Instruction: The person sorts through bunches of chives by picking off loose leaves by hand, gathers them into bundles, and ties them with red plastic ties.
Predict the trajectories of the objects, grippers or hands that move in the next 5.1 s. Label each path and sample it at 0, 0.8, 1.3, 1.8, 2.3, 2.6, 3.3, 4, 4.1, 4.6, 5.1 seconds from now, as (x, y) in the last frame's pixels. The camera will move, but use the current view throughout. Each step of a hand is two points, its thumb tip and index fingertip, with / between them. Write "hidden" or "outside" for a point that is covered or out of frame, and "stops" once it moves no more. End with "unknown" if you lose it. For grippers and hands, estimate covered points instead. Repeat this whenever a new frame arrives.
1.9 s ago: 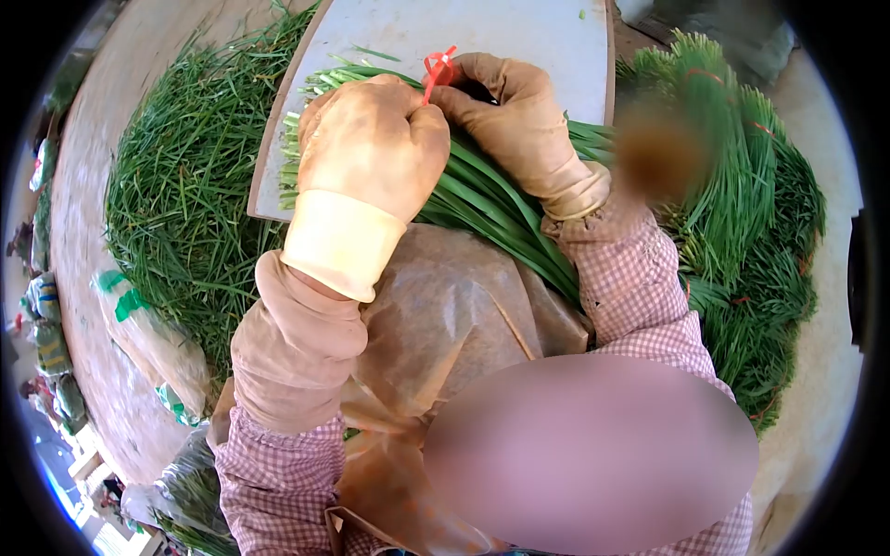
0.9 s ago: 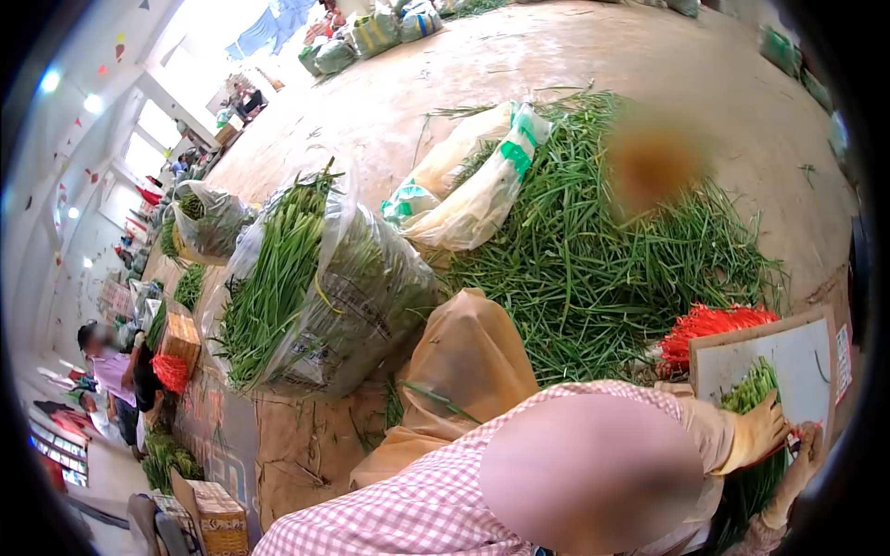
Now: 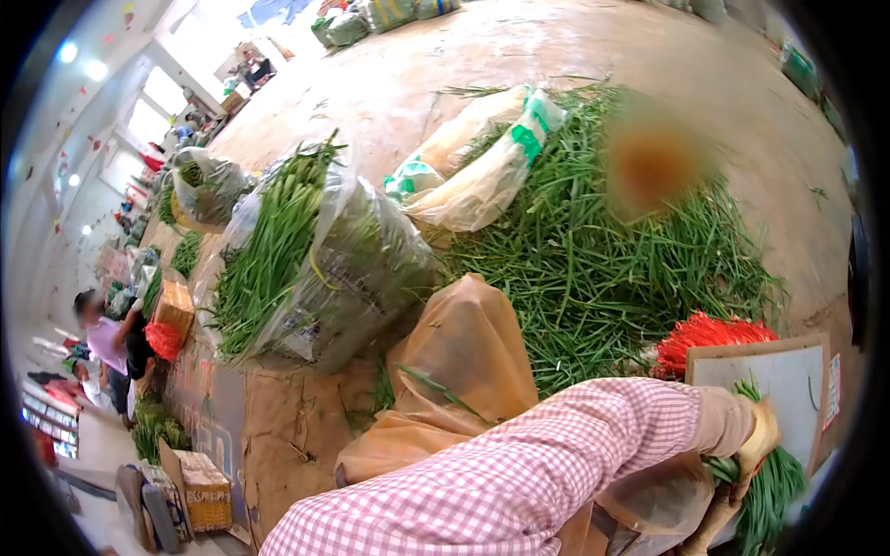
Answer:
tied bundle of chives: (762, 466) (792, 423) (746, 423) (754, 425) (738, 447) (734, 386) (450, 302) (494, 303) (504, 304) (523, 306) (525, 311)
red plastic tie: hidden hidden hidden hidden hidden hidden (440, 314) (462, 212) (472, 211) (495, 214) (490, 215)
left hand: (725, 499)/(747, 449) (733, 468)/(791, 386) (749, 437)/(769, 418) (757, 420)/(765, 399) (733, 438)/(779, 394) (596, 388)/(619, 321) (378, 299)/(417, 243) (397, 203)/(442, 207) (403, 204)/(453, 209) (429, 209)/(473, 216) (427, 207)/(472, 214)
right hand: (732, 483)/(721, 488) (740, 462)/(731, 470) (718, 477)/(711, 483) (733, 468)/(738, 463) (731, 484)/(766, 451) (712, 421)/(757, 360) (445, 301)/(461, 265) (643, 429)/(636, 415) (632, 444)/(627, 425) (580, 512)/(582, 493) (489, 426)/(508, 430)

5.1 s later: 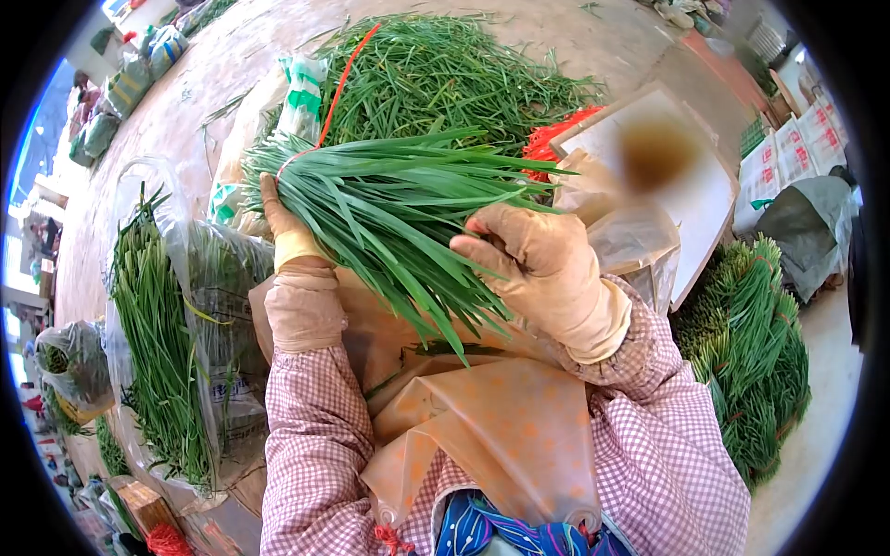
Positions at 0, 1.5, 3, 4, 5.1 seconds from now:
tied bundle of chives: (396, 211) (373, 221) (379, 224) (403, 195) (428, 152)
red plastic tie: (317, 146) (290, 133) (362, 142) (326, 125) (355, 104)
left hand: (260, 175)/(301, 158) (242, 174)/(287, 130) (271, 157)/(342, 116) (286, 160)/(329, 130) (310, 160)/(339, 134)
right hand: (463, 245)/(480, 238) (490, 227)/(493, 245) (452, 150)/(434, 147) (600, 183)/(588, 180) (643, 153)/(613, 150)

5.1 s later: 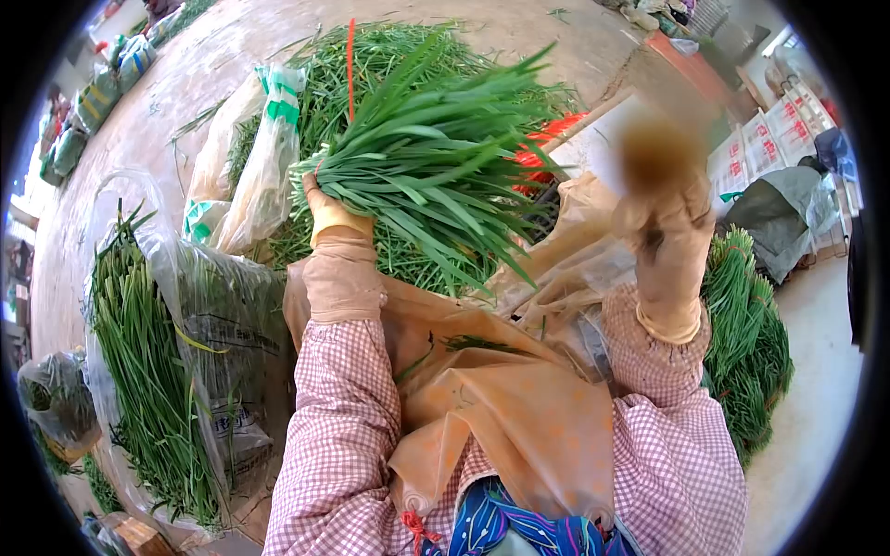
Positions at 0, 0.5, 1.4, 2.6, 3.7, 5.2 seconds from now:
tied bundle of chives: (424, 164) (418, 161) (406, 179) (423, 157) (426, 183) (431, 183)
red plastic tie: (350, 114) (357, 117) (365, 142) (346, 93) (335, 168) (356, 164)
left hand: (303, 173)/(333, 145) (298, 175)/(339, 155) (307, 160)/(328, 159) (315, 146)/(363, 98) (340, 147)/(359, 152) (365, 147)/(372, 159)
right hand: (664, 177)/(639, 173) (524, 264)/(523, 254) (443, 221)/(450, 222) (547, 194)/(523, 167) (484, 234)/(511, 231) (456, 229)/(470, 229)

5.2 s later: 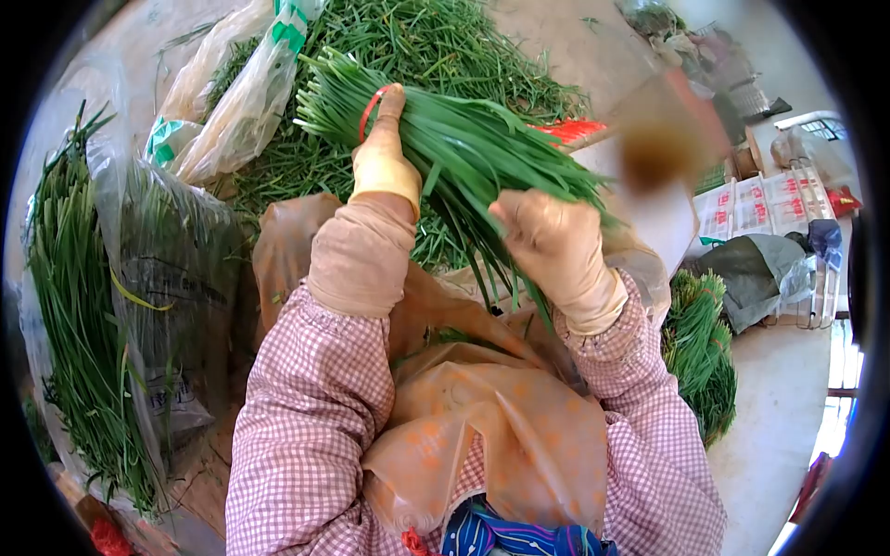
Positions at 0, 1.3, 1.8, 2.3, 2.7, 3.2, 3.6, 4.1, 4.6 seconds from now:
tied bundle of chives: (452, 150) (484, 148) (460, 155) (647, 206) (706, 379) (702, 466) (613, 462) (616, 459) hidden
red plastic tie: (371, 106) hidden hidden (661, 196) (704, 396) (692, 501) (591, 493) (613, 478) hidden
left hand: (394, 88)/(388, 106) (367, 85)/(416, 88) (350, 80)/(386, 68) (665, 215)/(644, 120) (701, 368)/(752, 344) (688, 255)/(731, 237) (482, 215)/(481, 187) (488, 229)/(501, 195) (458, 263)/(475, 202)
right hand: (491, 213)/(508, 217) (615, 318)/(611, 302) (679, 307)/(676, 290) (583, 286)/(672, 202) (712, 370)/(714, 317) (699, 494)/(687, 475) (600, 493)/(602, 491) (606, 478)/(628, 480) (656, 200)/(652, 201)

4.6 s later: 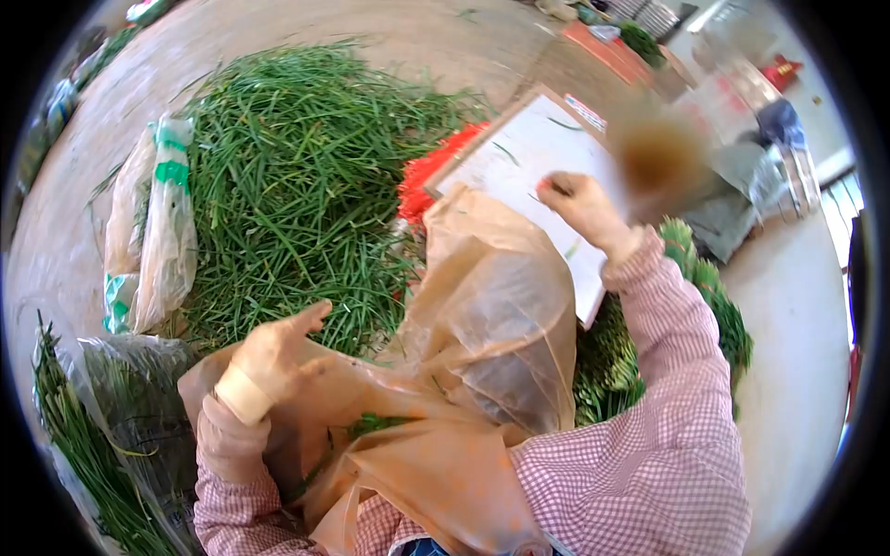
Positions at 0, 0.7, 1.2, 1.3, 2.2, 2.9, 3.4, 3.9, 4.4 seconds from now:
red plastic tie: hidden (415, 108) (468, 77) (469, 130) hidden hidden hidden hidden hidden
untied handful of chives: hidden hidden hidden hidden (82, 497) (76, 451) (67, 459) (91, 459) (75, 450)
left hand: (326, 368)/(323, 305) (318, 379)/(304, 315) (320, 383)/(303, 324) (316, 381)/(305, 326) unknown
right hand: (543, 195)/(543, 195) (439, 137)/(444, 137) (467, 92)/(458, 103) (504, 71)/(490, 76) (75, 421)/(68, 413) (58, 398)/(44, 393) (57, 419)/(52, 420) (79, 380)/(57, 367) (81, 337)/(79, 334)

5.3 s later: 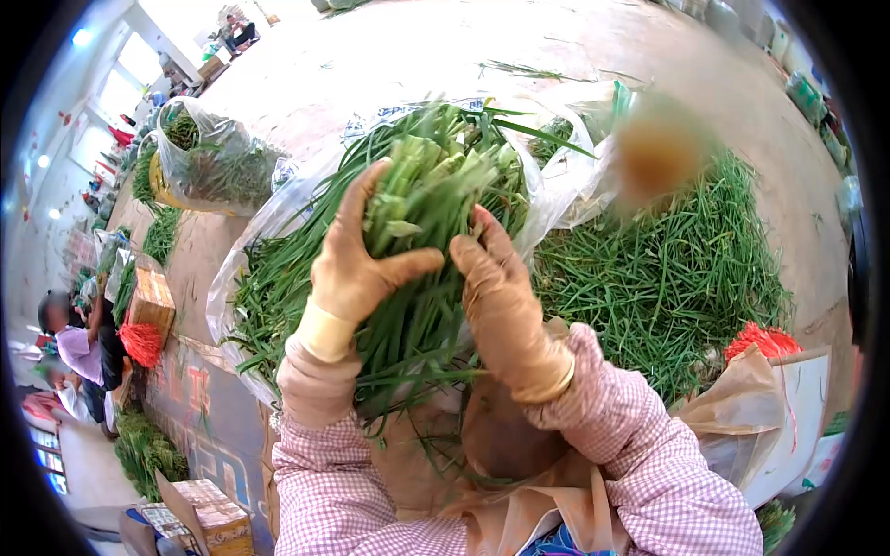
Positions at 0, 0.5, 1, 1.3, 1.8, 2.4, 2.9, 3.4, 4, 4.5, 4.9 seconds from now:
untied handful of chives: (417, 229) (345, 260) (340, 265) (218, 262) (547, 488) (647, 450) (589, 424) (585, 373) (583, 292) (582, 276) (588, 263)
clump of loose chive leaves: hidden hidden hidden hidden hidden (627, 368) (627, 368) (627, 368) (659, 293) (682, 188) (692, 164)
left hand: (440, 262)/(383, 165) (397, 280)/(323, 217) (376, 317)/(280, 226) (255, 287)/(93, 202) (647, 428)/(615, 298) (700, 463)/(677, 422) (630, 407)/(620, 414) (608, 387)/(600, 398) (613, 337)/(611, 344) (619, 311)/(620, 317) (630, 303)/(629, 315)
right hand: (461, 238)/(461, 208) (359, 373)/(387, 240) (317, 368)/(300, 244) (180, 341)/(172, 246) (670, 385)/(639, 355) (695, 349)/(670, 348) (630, 363)/(593, 372) (603, 339)/(586, 348) (649, 323)/(645, 310) (691, 221)/(689, 213) (585, 268)/(583, 261)

